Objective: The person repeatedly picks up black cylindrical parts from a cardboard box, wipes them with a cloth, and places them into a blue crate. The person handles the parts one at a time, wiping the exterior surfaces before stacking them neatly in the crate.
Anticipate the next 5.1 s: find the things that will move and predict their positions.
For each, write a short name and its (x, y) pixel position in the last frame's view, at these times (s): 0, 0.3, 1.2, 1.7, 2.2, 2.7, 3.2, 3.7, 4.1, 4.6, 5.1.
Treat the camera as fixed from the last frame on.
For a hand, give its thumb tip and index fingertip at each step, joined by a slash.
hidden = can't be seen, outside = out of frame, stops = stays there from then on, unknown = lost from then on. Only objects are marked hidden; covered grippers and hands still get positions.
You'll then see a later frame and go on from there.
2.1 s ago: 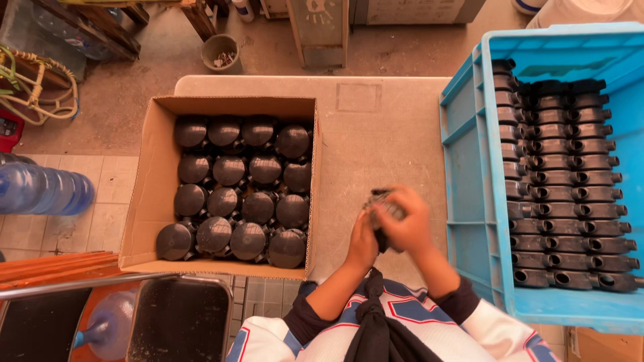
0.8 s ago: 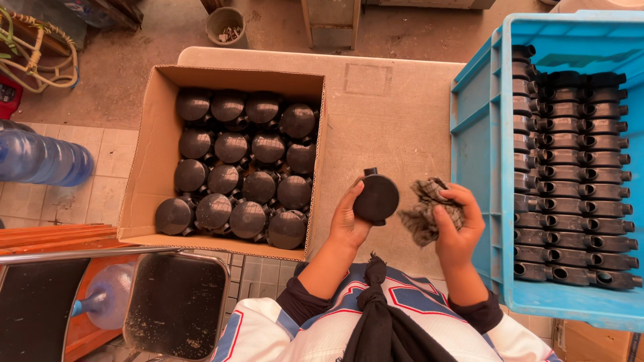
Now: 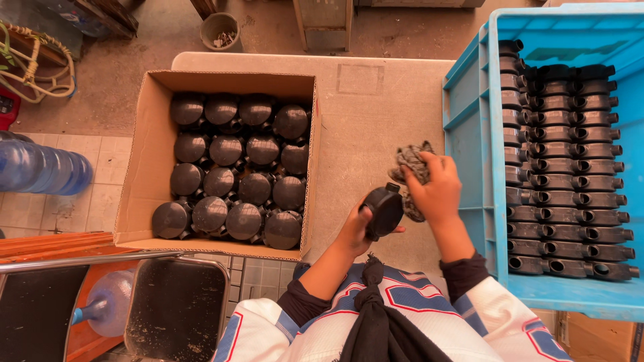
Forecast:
gray striped cloth: (413, 173) (388, 204) (381, 196) (393, 209) (395, 203) (386, 210) (402, 190) (415, 201) (377, 180) (387, 174) (390, 217)
black round plastic part: (381, 211) (380, 217) (362, 200) (367, 192) (372, 201) (369, 202) (374, 208) (392, 195) (373, 192) (367, 191) (365, 178)
left hand: (372, 214)/(390, 193) (395, 245)/(386, 197) (368, 217)/(375, 177) (364, 192)/(365, 178) (358, 186)/(380, 195) (356, 187)/(387, 187) (358, 193)/(385, 194) (369, 184)/(371, 192) (360, 174)/(376, 161) (354, 178)/(361, 165) (333, 180)/(344, 167)
right hand: (407, 174)/(422, 162) (386, 211)/(387, 196) (373, 202)/(391, 174) (400, 214)/(397, 198) (384, 231)/(385, 234) (377, 231)/(383, 206) (405, 188)/(414, 175) (418, 195)/(429, 178) (358, 216)/(368, 183) (361, 204)/(361, 189) (388, 193)/(395, 183)

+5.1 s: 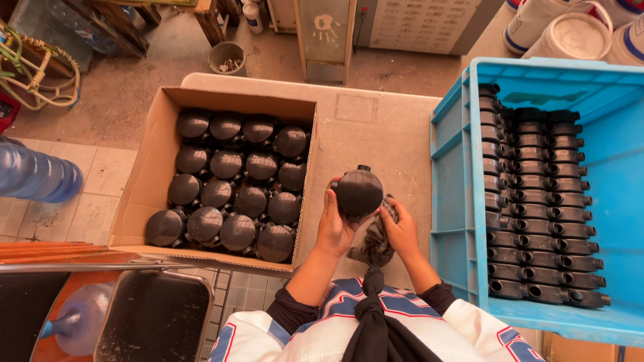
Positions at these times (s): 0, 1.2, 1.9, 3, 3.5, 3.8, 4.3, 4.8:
gray striped cloth: (379, 236) (365, 237) stops
black round plastic part: (358, 193) (380, 220) (476, 231) (504, 231) (497, 231) (498, 231) (497, 230) hidden
left hand: (329, 193)/(339, 182) (350, 212)/(362, 198) (469, 263)/(468, 231) (523, 291)/(493, 254) (503, 294)/(494, 253) (495, 299)/(482, 267) (504, 294)/(491, 264) (427, 227)/(417, 202)
right hand: (379, 210)/(386, 201) (390, 248)/(401, 214) (483, 242)/(478, 222) (497, 250)/(499, 230) (495, 249)/(501, 232) (494, 250)/(508, 231) (496, 262)/(515, 228) (415, 212)/(410, 196)

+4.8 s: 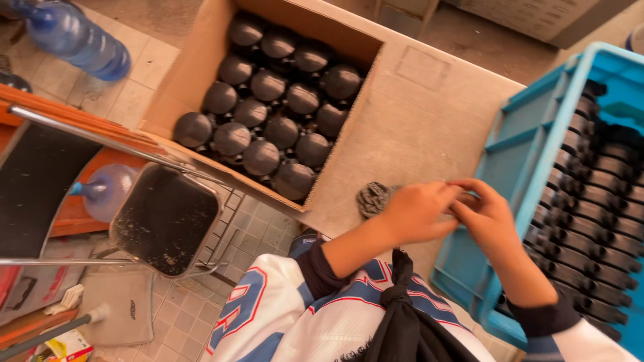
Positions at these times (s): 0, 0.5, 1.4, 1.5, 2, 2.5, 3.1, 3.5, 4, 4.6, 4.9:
gray striped cloth: (374, 199) (374, 199) (374, 199) (374, 199) (399, 213) (388, 184) (397, 181) (398, 183) (398, 191) (421, 204) (423, 213)
black round plastic part: (342, 81) (343, 85) (359, 130) (367, 153) (370, 194) (377, 196) (381, 200) (383, 198) (385, 194) (399, 214) (395, 221)
left hand: (458, 228)/(458, 198) (319, 66)/(323, 82) (332, 116)/(324, 102) (345, 133)/(339, 109) (365, 172)/(367, 169) (396, 182)/(413, 177) (388, 173)/(412, 179) (392, 170)/(412, 170) (390, 169)/(411, 178) (419, 189)/(432, 198) (416, 190)/(419, 205)
right hand: (451, 208)/(453, 189) (338, 68)/(357, 72) (379, 139)/(377, 125) (389, 166)/(387, 153) (397, 214)/(402, 204) (389, 197)/(398, 178) (392, 187)/(407, 170) (376, 197)/(398, 173) (389, 205)/(398, 184) (440, 214)/(432, 197) (419, 217)/(429, 216)

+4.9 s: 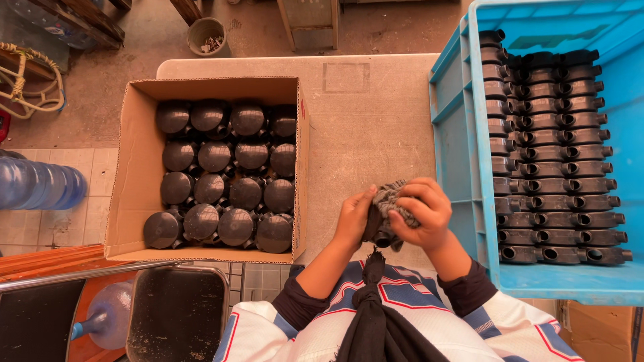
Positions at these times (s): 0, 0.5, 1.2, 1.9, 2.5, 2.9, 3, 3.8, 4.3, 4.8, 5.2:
gray striped cloth: (394, 206) (378, 210) (382, 197) (400, 190) (374, 200) (364, 197) (376, 191) (406, 197) (391, 195) (399, 194) (386, 204)
black round plastic part: (377, 221) (366, 212) (365, 193) (380, 211) (363, 210) (353, 202) (352, 192) (366, 193) (369, 194) (385, 205) (368, 183)
left hand: (378, 189)/(387, 201) (359, 185)/(367, 196) (345, 186)/(362, 174) (361, 202)/(385, 184) (362, 186)/(367, 187) (343, 180)/(374, 182) (340, 177)/(356, 180) (361, 191)/(352, 182) (339, 190)/(356, 174) (369, 203)/(372, 181) (343, 188)/(357, 180)
right hand: (387, 217)/(397, 211) (377, 233)/(375, 219) (356, 243)/(348, 230) (397, 164)/(403, 158) (366, 187)/(363, 185) (356, 252)/(358, 246) (379, 226)/(383, 221) (414, 189)/(416, 175) (395, 196)/(396, 184) (391, 167)/(388, 158) (382, 224)/(382, 212)

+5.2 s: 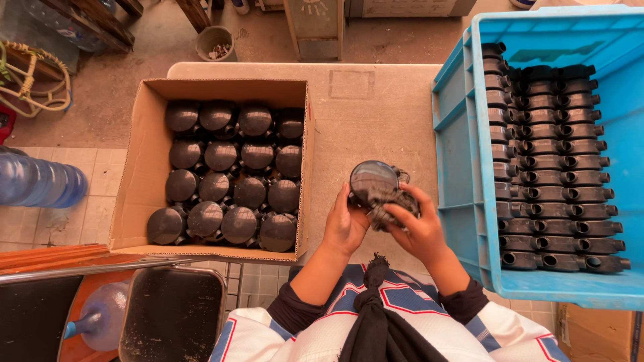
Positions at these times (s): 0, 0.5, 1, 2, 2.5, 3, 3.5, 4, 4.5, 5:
gray striped cloth: (390, 204) (423, 202) (395, 249) (395, 228) stops
black round plastic part: (372, 184) (397, 205) (409, 209) (380, 204) (387, 212) (474, 233) (549, 243) (520, 233) (509, 247) (507, 247)
left hand: (347, 189)/(361, 181) (378, 222)/(375, 195) (393, 235)/(384, 197) (364, 221)/(356, 193) (357, 220)/(355, 202) (430, 250)/(439, 248) (500, 239)/(508, 242) (491, 243)/(497, 242) (493, 276)/(489, 267) (489, 274)/(491, 263)
right hand: (386, 223)/(387, 212) (445, 187)/(431, 178) (400, 211)/(394, 196) (410, 220)/(412, 206) (422, 231)/(427, 214) (494, 233)/(508, 236) (569, 261)/(558, 244) (518, 239)/(510, 228) (504, 234)/(501, 231) (519, 244)/(510, 239)

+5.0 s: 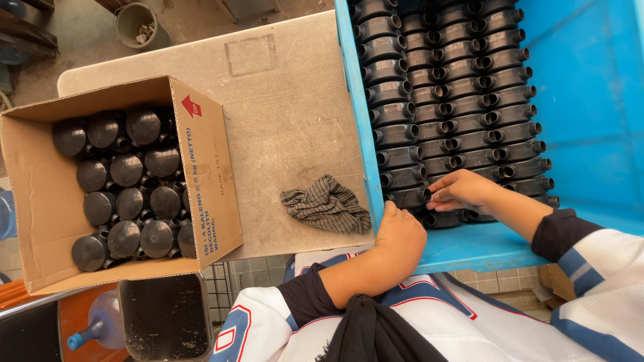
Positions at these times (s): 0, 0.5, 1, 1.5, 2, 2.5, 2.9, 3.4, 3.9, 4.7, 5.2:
gray striped cloth: (325, 205) (325, 205) (325, 205) (325, 205) (325, 205) (325, 205) (325, 205) (312, 195) (259, 175) (275, 169) (271, 182)
black round plastic part: (418, 213) hidden hidden hidden hidden hidden hidden hidden (383, 210) stops
black round plastic part: (144, 126) (144, 126) (144, 126) (144, 126) (152, 127) (164, 138) (210, 179) (266, 189) (274, 193) (280, 203) (275, 204)
left hand: (404, 244)/(407, 231) (413, 229)/(426, 220) (346, 181)/(347, 176) (137, 163)/(140, 151) (105, 148)/(111, 146) (95, 161)/(105, 155) (141, 193)/(166, 189) (224, 199)/(238, 184) (245, 184)/(259, 172) (246, 204)/(264, 176) (268, 240)/(253, 190)
right hand: (435, 205)/(431, 199) (448, 189)/(448, 178) (392, 173)/(397, 170) (140, 163)/(140, 154) (114, 140)/(158, 126) (139, 156)/(151, 154) (245, 183)/(252, 187) (310, 202)/(302, 183) (246, 206)/(240, 185) (257, 166)/(263, 149) (259, 195)/(256, 184)

